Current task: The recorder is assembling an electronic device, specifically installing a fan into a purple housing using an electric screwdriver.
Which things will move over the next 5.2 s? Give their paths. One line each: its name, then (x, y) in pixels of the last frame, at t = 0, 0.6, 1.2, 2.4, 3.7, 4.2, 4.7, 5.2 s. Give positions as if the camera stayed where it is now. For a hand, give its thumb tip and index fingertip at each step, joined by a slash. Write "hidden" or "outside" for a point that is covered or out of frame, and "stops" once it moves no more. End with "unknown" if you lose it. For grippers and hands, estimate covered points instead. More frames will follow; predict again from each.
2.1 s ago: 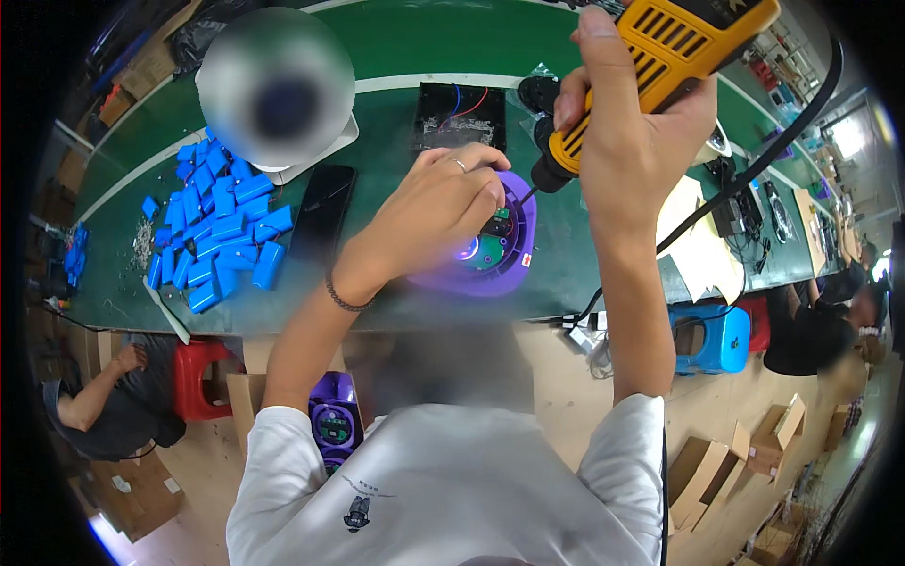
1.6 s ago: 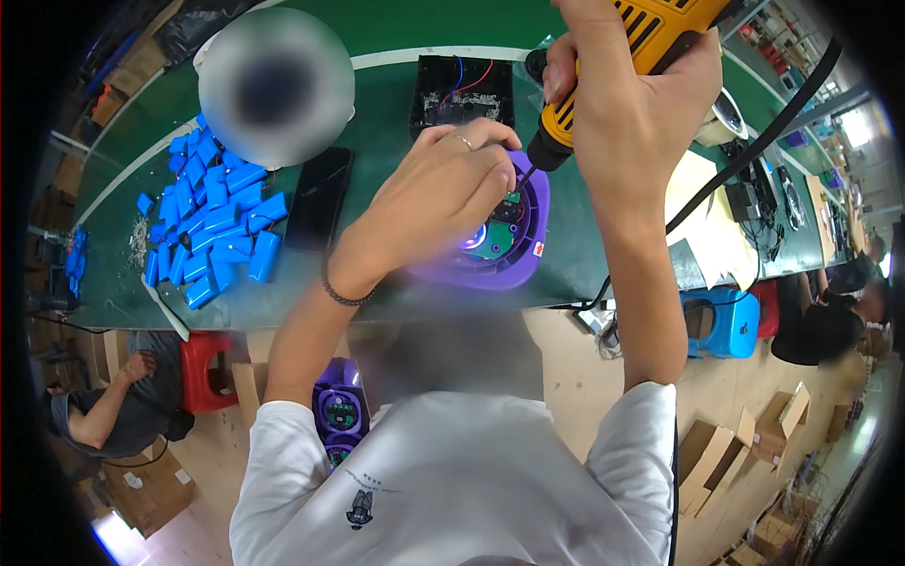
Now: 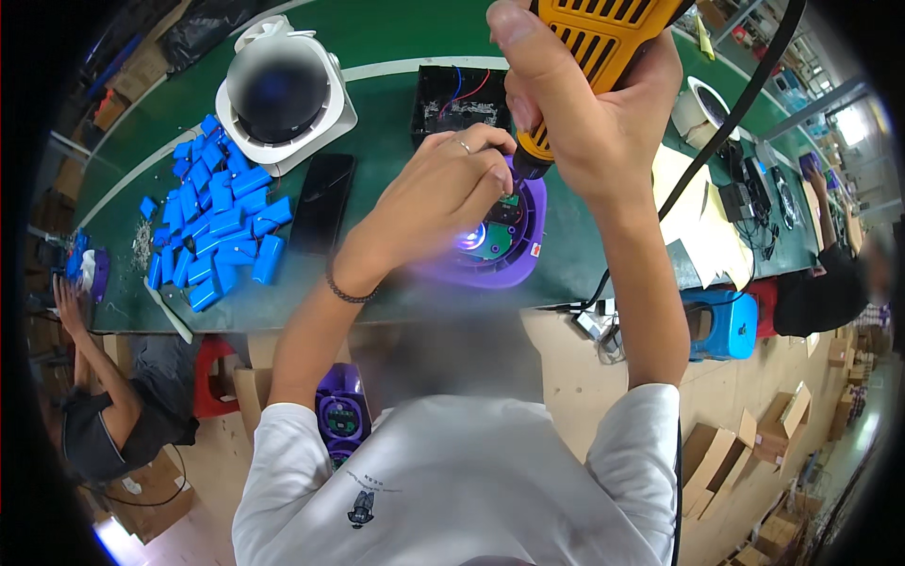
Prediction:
yellow electric screwdriver: (594, 50) (623, 63) (783, 158) (731, 116) (708, 138) (723, 163) (728, 182) (714, 161)
purple fan housing: (481, 226) (492, 229) (484, 229) (516, 226) (447, 217) (531, 3) (564, 18) (564, 18)
left hand: (505, 170)/(496, 192) (504, 172)/(498, 191) (499, 179)/(491, 183) (147, 340)/(135, 246) (377, 216)/(387, 198) outside (622, 113)/(627, 104) (562, 229)/(596, 206)
right hand: (514, 46)/outside (534, 2)/outside (785, 112)/(803, 74) (723, 86)/(738, 72) (684, 111)/(711, 99) (701, 127)/(727, 125) (711, 143)/(733, 138) (699, 133)/(717, 114)

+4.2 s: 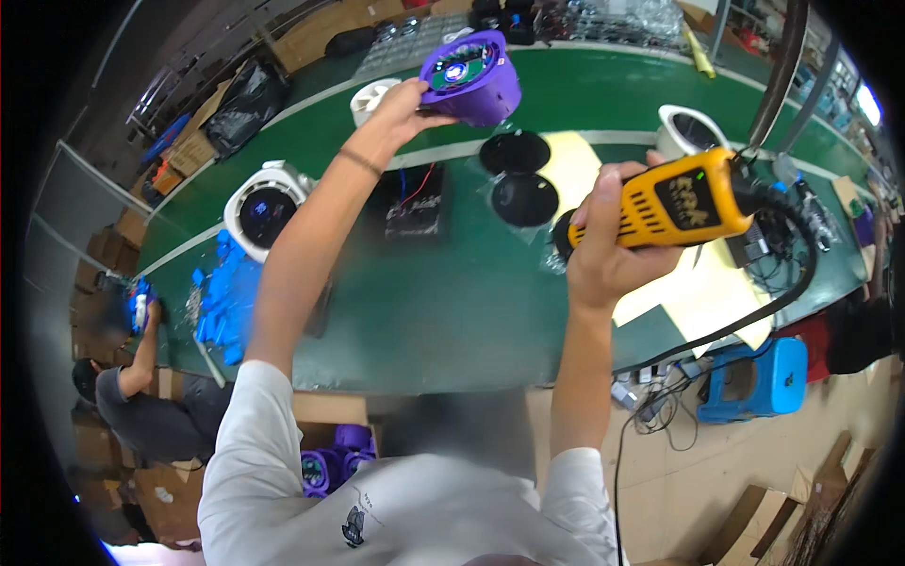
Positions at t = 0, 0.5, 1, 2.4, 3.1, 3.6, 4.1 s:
yellow electric screwdriver: (658, 207) (666, 230) (626, 212) (601, 321) stops
purple fan housing: (472, 81) (500, 89) (500, 89) (561, 83) (566, 83) (480, 88) (480, 88)
blue battery pack: hidden hidden hidden (576, 69) (612, 65) hidden hidden
left hand: (426, 85)/(442, 81) (496, 195)/(500, 183) (398, 333)/(409, 313) (574, 75)/(548, 60) (596, 66)/(585, 33) (357, 292)/(348, 259) (245, 412)/(242, 409)
right hand: (598, 175)/(648, 157) (618, 191)/(659, 171) (581, 187)/(626, 148) (583, 71)/(581, 81) (646, 67)/(633, 72) (699, 197)/(705, 168) (574, 388)/(574, 385)

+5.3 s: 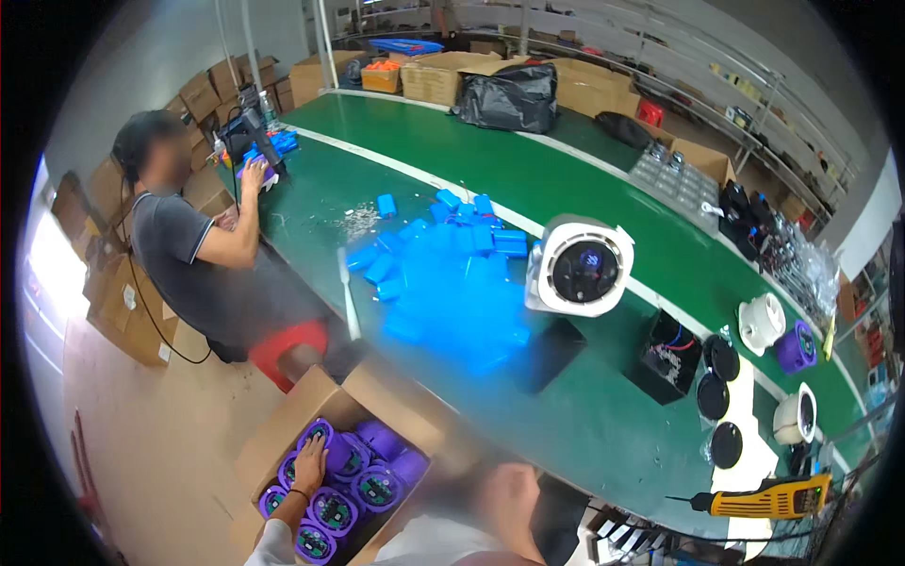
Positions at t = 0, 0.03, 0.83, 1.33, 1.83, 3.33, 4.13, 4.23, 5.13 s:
yellow electric screwdriver: (761, 501) (761, 501) (761, 501) (761, 501) (773, 483) (741, 420) (758, 436) (755, 435) (748, 437)
purple fan housing: (322, 446) (323, 444) (347, 419) (329, 423) (589, 444) (636, 414) stops
left hand: (329, 454)/(322, 437) (325, 451)/(320, 436) (367, 437)/(326, 409) (308, 428)/(296, 398) (590, 409)/(598, 397) (606, 445)/(670, 411) stops
right hand: (497, 476)/(499, 471) (499, 476)/(501, 471) (521, 487)/(521, 486) (574, 521)/(599, 518) (775, 467)/(811, 455) (749, 377)/(750, 376) (773, 392)/(776, 390) (763, 391)/(766, 390) (768, 393)/(760, 395)

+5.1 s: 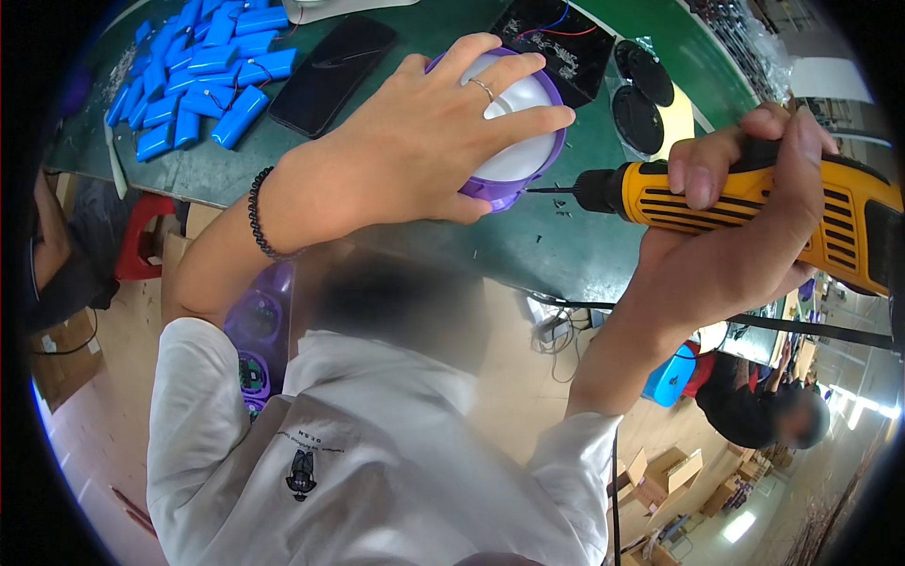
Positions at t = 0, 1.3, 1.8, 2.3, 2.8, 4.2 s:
yellow electric screwdriver: (749, 202) (747, 126) (720, 116) (712, 126) (742, 132) (696, 113)
purple fan housing: (498, 127) (477, 120) (480, 121) (487, 124) (481, 123) (473, 105)
left hand: (468, 186)/(567, 118) (483, 173)/(549, 105) (484, 178)/(553, 116) (512, 199)/(577, 106) (480, 177)/(556, 116) (480, 189)/(551, 103)
right hand: (802, 118)/(774, 117) (774, 25)/(775, 39) (753, 2)/(759, 27) outside/(732, 9) (759, 32)/(762, 53) outside/(707, 11)

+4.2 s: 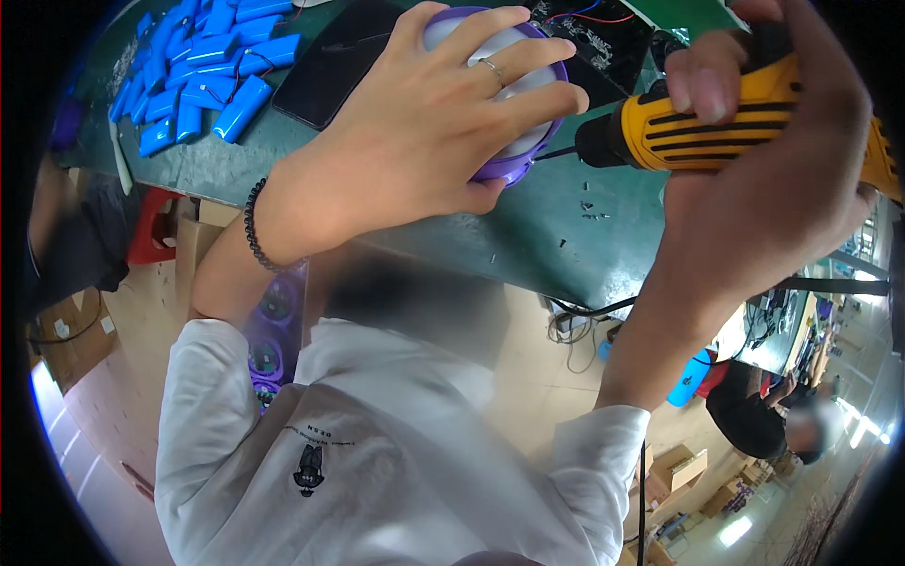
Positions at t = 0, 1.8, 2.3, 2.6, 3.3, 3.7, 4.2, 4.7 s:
yellow electric screwdriver: (742, 125) (733, 120) (779, 121) (808, 175) (824, 269) (826, 271) (827, 286) (827, 263)
purple fan housing: (495, 96) (496, 100) (489, 96) (479, 97) (497, 112) (465, 89) (460, 88) (464, 96)
left hand: (501, 189)/(583, 99) (502, 191)/(587, 99) (506, 188)/(581, 95) (501, 174)/(564, 131) (524, 160)/(684, 139) (523, 136)/(529, 124) (539, 130)/(547, 118) (494, 153)/(534, 59)
right hand: (782, 2)/(772, 18) (761, 3)/(727, 10) unknown

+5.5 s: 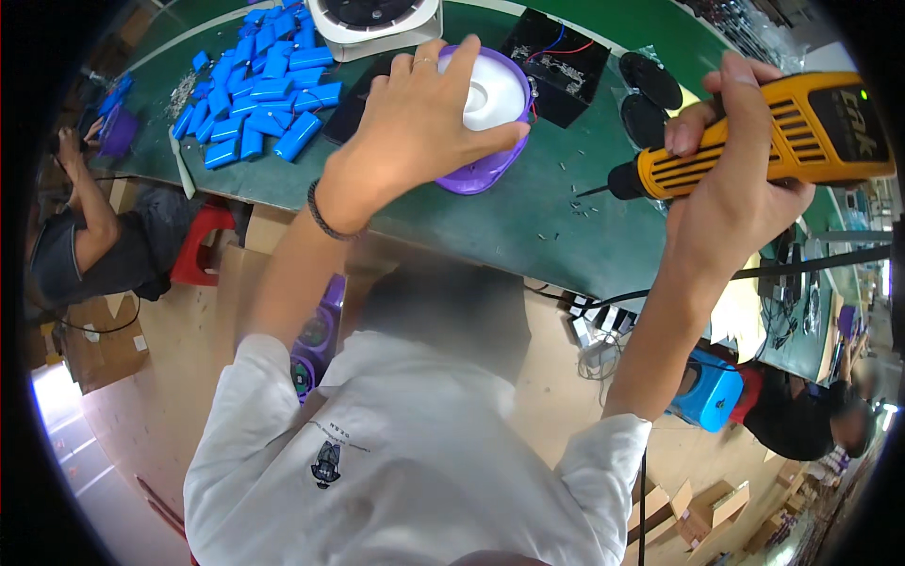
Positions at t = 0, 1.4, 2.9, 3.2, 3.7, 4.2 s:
yellow electric screwdriver: (749, 141) (629, 66) (644, 76) (706, 105) (760, 185) (764, 194)
left hand: (503, 134)/(468, 49) (497, 175)/(509, 72) (503, 174)/(515, 68) (502, 172)/(516, 53) (486, 187)/(431, 77) (397, 133)/(473, 116)
right hand: (734, 63)/(734, 62) outside outside/(629, 10) (687, 22)/(705, 34) (744, 105)/(756, 118) (769, 118)/(772, 124)

